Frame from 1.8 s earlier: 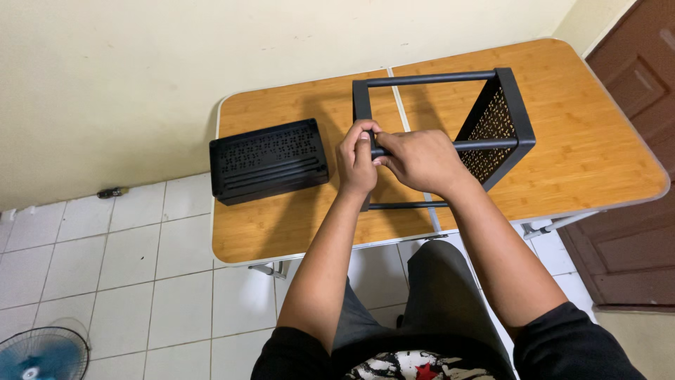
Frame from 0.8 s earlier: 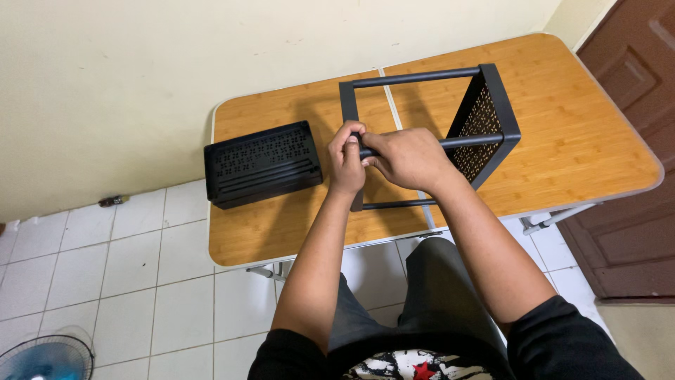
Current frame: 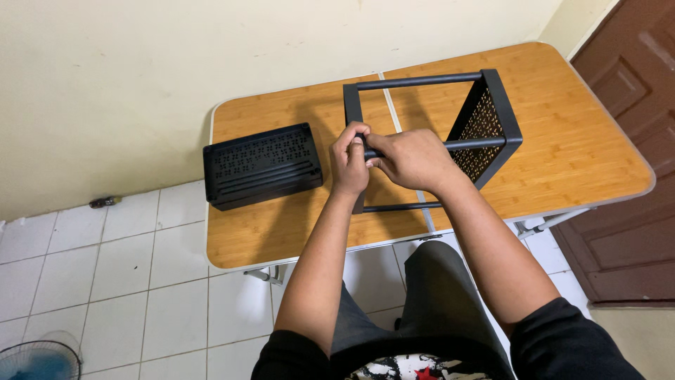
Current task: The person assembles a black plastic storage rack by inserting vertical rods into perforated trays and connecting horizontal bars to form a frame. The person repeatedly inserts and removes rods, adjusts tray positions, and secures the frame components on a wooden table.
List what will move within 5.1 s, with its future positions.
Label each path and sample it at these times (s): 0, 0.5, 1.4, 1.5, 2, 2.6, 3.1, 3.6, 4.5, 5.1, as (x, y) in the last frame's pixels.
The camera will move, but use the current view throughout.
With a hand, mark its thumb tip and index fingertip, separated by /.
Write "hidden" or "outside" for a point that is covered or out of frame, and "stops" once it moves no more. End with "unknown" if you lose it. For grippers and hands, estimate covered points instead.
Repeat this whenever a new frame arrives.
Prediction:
black perforated tray: (354, 145) (350, 148) (351, 150) (349, 151) (357, 161) (345, 183) (333, 185) (315, 151) (219, 169) (231, 163)
left hand: (357, 139)/(370, 139) (357, 142)/(370, 140) (352, 143)/(365, 144) (355, 142)/(366, 143) (360, 140)/(349, 142) (363, 148)/(347, 147) (389, 169)/(366, 161) (271, 167)/(237, 151) (194, 190)/(172, 177) (216, 189)/(191, 183)
right hand: (369, 165)/(375, 145) (369, 166)/(373, 146) (370, 174)/(376, 158) (373, 171)/(372, 154) (373, 144)/(375, 146) (356, 129)/(373, 149) (375, 130)/(385, 126) (402, 103)/(397, 93) (304, 159)/(313, 128) (299, 167)/(306, 142)

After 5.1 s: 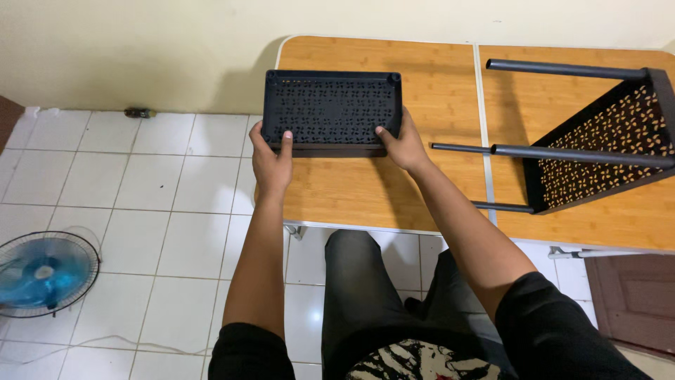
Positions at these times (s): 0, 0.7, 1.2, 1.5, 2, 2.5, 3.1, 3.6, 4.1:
black perforated tray: (333, 109) (331, 107) (333, 108) (335, 104) (340, 111) (361, 125) stops
black rack tray with four rods: (591, 146) (591, 146) (591, 146) (591, 146) (591, 146) (591, 146) (591, 146) (578, 143) (558, 137)
left hand: (288, 133)/(262, 121) (292, 131)/(264, 122) (291, 129)/(270, 122) (286, 129)/(268, 119) (289, 132)/(268, 124) (327, 117)/(295, 102) (487, 134)/(477, 97) (561, 176)/(582, 139) (545, 154)/(593, 132)
right hand: (379, 129)/(393, 102) (388, 122)/(394, 103) (389, 120)/(392, 107) (392, 118)/(394, 104) (400, 116)/(414, 105) (465, 133)/(477, 120) (535, 181)/(530, 178) outside (647, 126)/(637, 99)

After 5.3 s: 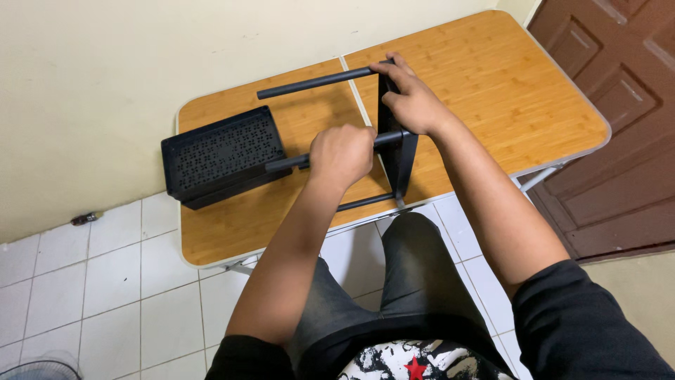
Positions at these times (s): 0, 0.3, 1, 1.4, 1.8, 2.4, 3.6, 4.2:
left hand: (362, 146)/(368, 146) (358, 146)/(367, 147) (358, 152)/(368, 151) (363, 155)/(371, 154) (365, 142)/(372, 128) (376, 137)/(377, 143) (359, 154)/(364, 152) (372, 144)/(372, 144)
right hand: (390, 99)/(373, 64) (389, 99)/(373, 64) (393, 101)/(372, 74) (392, 101)/(378, 58) (397, 95)/(388, 57) (397, 98)/(385, 60) (386, 102)/(376, 60) (390, 104)/(378, 64)

